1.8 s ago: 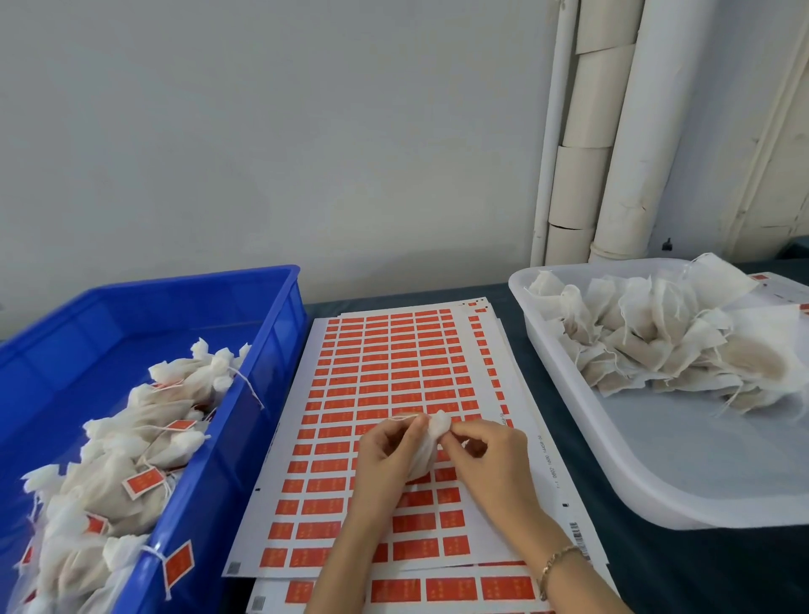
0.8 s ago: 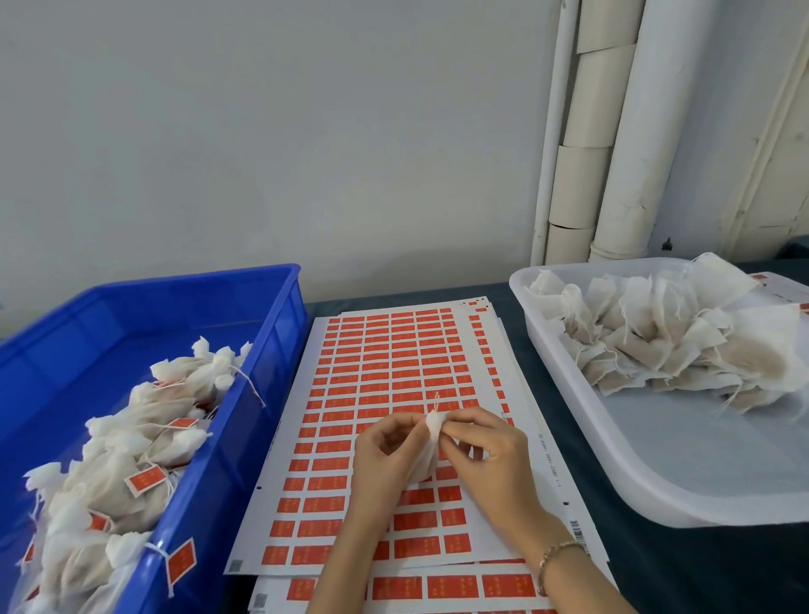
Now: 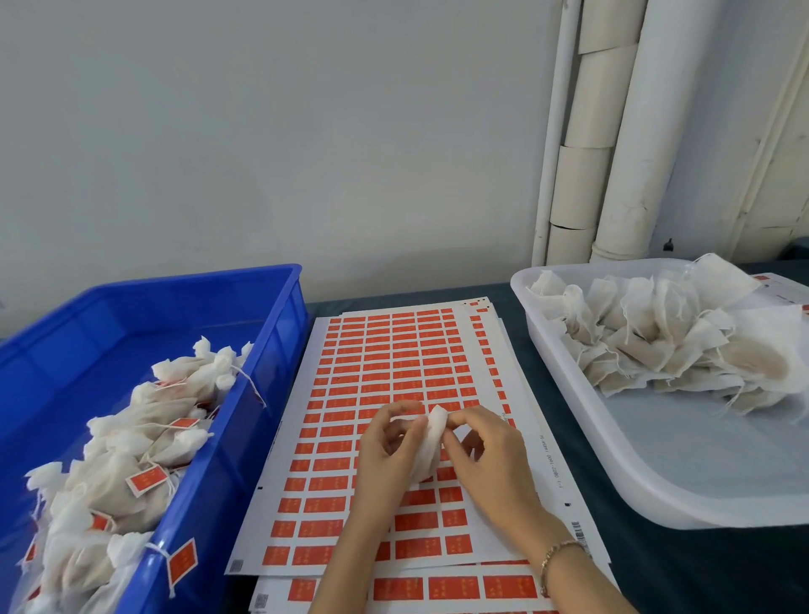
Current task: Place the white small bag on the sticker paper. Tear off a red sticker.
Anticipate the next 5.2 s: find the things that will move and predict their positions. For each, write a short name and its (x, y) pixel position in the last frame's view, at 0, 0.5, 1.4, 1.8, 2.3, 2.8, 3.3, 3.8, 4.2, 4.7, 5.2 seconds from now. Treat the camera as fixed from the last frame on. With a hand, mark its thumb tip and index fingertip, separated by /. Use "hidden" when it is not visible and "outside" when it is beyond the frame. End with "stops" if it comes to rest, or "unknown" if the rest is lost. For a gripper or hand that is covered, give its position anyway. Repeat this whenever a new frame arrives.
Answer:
small white drawstring bag: (427, 449) (424, 442) (422, 443) (418, 443) (410, 457) (409, 458) (417, 473) hidden hidden hidden hidden
left hand: (425, 414)/(423, 403) (439, 420)/(437, 412) (443, 425)/(446, 430) (439, 423)/(445, 434) (405, 411)/(418, 421) (406, 411)/(411, 409) (410, 422)/(435, 419) (479, 403)/(468, 380) (478, 408)/(465, 388) (480, 412)/(469, 393) (472, 404)/(466, 388)
right hand: (432, 434)/(434, 420) (436, 428)/(435, 421) (474, 405)/(474, 396) (474, 404)/(474, 394) (487, 415)/(507, 403) (469, 403)/(486, 370) (473, 410)/(468, 407) (479, 399)/(470, 407) (483, 396)/(476, 403) stops

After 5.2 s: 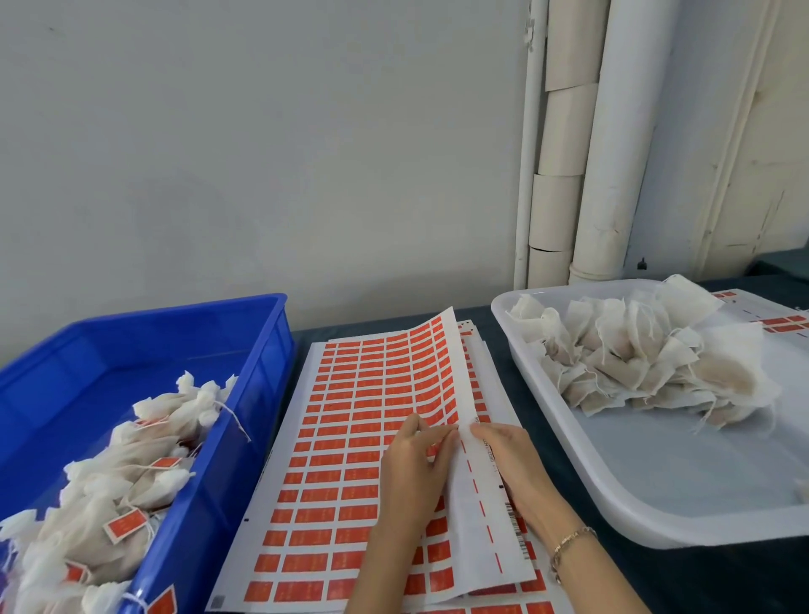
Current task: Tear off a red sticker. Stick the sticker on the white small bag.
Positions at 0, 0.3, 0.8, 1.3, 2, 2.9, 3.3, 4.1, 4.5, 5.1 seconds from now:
small white drawstring bag: hidden hidden hidden hidden (409, 482) (412, 459) (409, 457) (403, 454) stops
red sticker: (445, 424) (435, 420) (406, 418) (444, 429) (452, 447) (455, 428) (447, 434) (439, 439) (429, 428) (434, 432)
left hand: (456, 430)/(450, 413) (435, 420)/(434, 417) (397, 409)/(398, 410) (447, 432)/(438, 422) (424, 446)/(427, 429) (452, 445)/(453, 448) (450, 439)/(449, 441) (436, 432)/(441, 436) (427, 424)/(433, 428) (433, 428)/(437, 432)
right hand: (467, 422)/(461, 431) (466, 423)/(459, 432) (464, 424)/(466, 412) (445, 428)/(449, 406) (460, 430)/(437, 428) (464, 416)/(470, 410) (453, 428)/(458, 425) (448, 430)/(452, 423) (459, 409)/(448, 408) (450, 427)/(453, 413)

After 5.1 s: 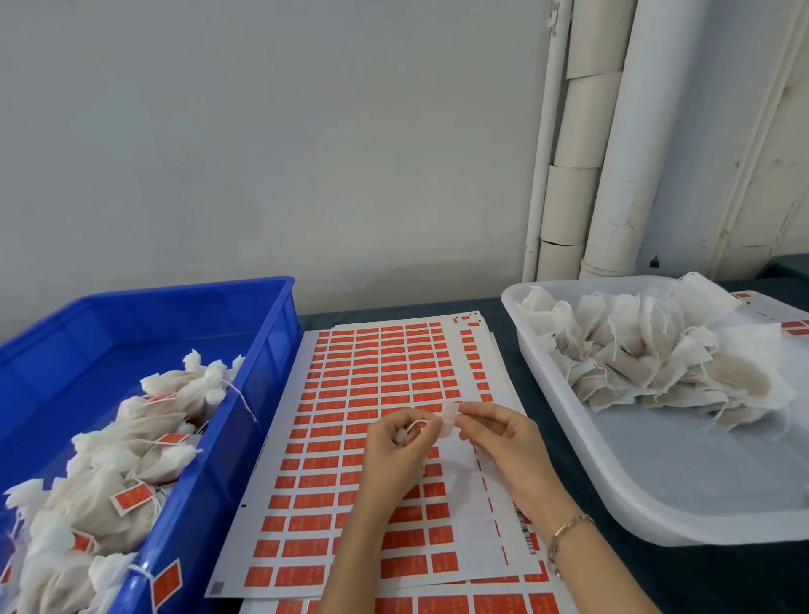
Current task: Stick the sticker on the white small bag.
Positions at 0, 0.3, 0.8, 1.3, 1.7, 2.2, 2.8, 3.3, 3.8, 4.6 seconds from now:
small white drawstring bag: (404, 438) (405, 438) (418, 473) (413, 480) (410, 480) (413, 480) (417, 481) (420, 460) (416, 463) (250, 377)
red sticker: (447, 418) (448, 418) (450, 424) (442, 428) (439, 427) (437, 431) (445, 429) (452, 431) (459, 424) (331, 426)
left hand: (440, 416)/(444, 420) (440, 417)/(443, 420) (444, 421)/(453, 428) (435, 419)/(444, 426) (429, 419)/(437, 433) (429, 422)/(437, 430) (439, 420)/(447, 423) (447, 425)/(452, 428) (422, 435)/(411, 416) (237, 361)/(243, 346)
right hand: (457, 416)/(461, 402) (452, 415)/(457, 399) (454, 417)/(457, 407) (448, 425)/(450, 414) (445, 431)/(443, 418) (440, 437)/(440, 421) (448, 424)/(448, 414) (447, 424)/(449, 422) (460, 415)/(460, 405) (239, 361)/(230, 347)

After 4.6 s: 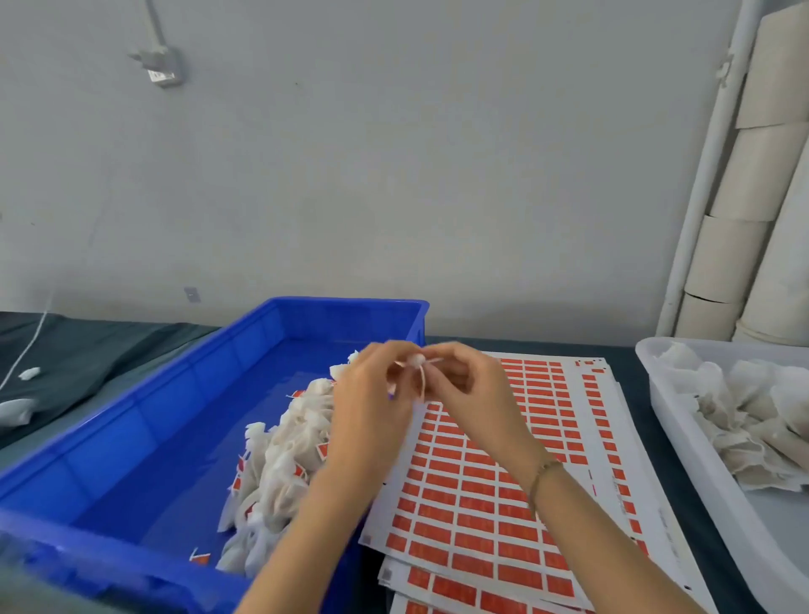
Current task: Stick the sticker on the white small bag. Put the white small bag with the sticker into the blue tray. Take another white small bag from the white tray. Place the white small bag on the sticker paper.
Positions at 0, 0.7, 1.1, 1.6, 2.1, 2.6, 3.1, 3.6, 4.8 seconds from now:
small white drawstring bag: (415, 380) (340, 397) stops
red sticker: (461, 435) (360, 410) stops
small white drawstring bag: hidden hidden hidden hidden (716, 376) (717, 388) (588, 424) (543, 492) (536, 484)
left hand: (418, 365)/(424, 355) (330, 392)/(344, 382) (477, 379)/(491, 376) (706, 418)/(716, 424) (699, 384)/(704, 351) (704, 371)/(723, 365) (565, 369)/(576, 368) (559, 460)/(558, 468) (549, 453)/(557, 452)
right hand: (417, 366)/(415, 354) (360, 385)/(342, 374) (452, 422)/(438, 429) (731, 440)/(718, 436) (704, 387)/(718, 355) (737, 371)/(717, 372) (589, 371)/(588, 373) (548, 448)/(552, 446) (552, 454)/(544, 441)

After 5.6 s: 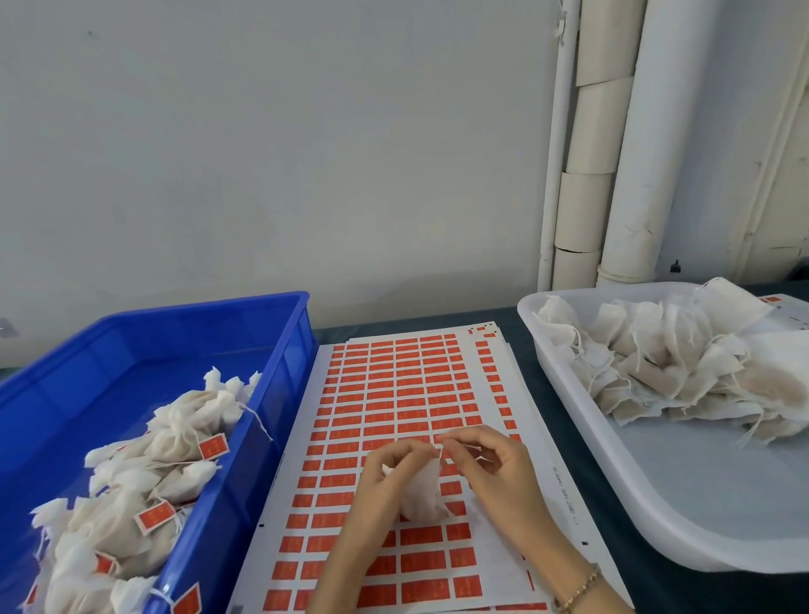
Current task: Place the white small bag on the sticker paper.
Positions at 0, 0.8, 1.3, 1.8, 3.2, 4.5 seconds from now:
small white drawstring bag: (422, 490) (422, 502) (425, 506) (429, 499) (410, 460) (426, 474)
left hand: (442, 459)/(448, 462) (445, 454)/(447, 475) (445, 455)/(453, 478) (464, 474)/(462, 468) (432, 458)/(430, 433) (420, 435)/(424, 438)
right hand: (445, 446)/(441, 433) (459, 435)/(461, 431) (473, 429)/(480, 423) (489, 425)/(492, 415) (431, 465)/(432, 468) (437, 453)/(452, 439)

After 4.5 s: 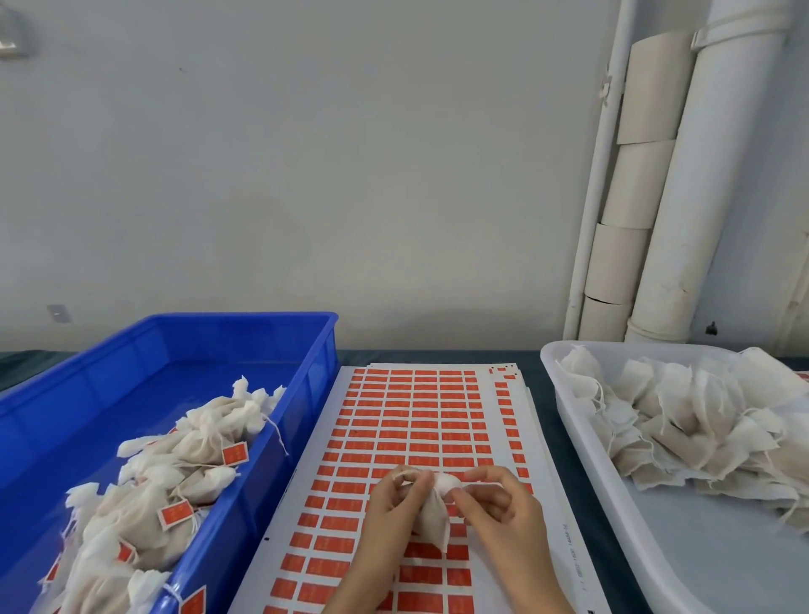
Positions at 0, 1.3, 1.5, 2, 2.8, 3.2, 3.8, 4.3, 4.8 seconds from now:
small white drawstring bag: (432, 511) (439, 520) (442, 522) (439, 518) (446, 524) (449, 529) (434, 533) (434, 517) (422, 513)
left hand: (431, 471)/(434, 474) (438, 473)/(450, 486) (445, 481)/(457, 497) (443, 480)/(444, 483) (450, 486)/(454, 493) (465, 494)/(466, 475) (453, 491)/(453, 486) (461, 500)/(459, 484) (443, 485)/(440, 479)
right hand: (445, 492)/(462, 479) (451, 499)/(451, 508) (451, 507)/(450, 506) (453, 511)/(458, 487) (453, 504)/(460, 485) (444, 507)/(447, 489) (459, 494)/(461, 483) (481, 481)/(486, 474) (483, 479)/(485, 469)

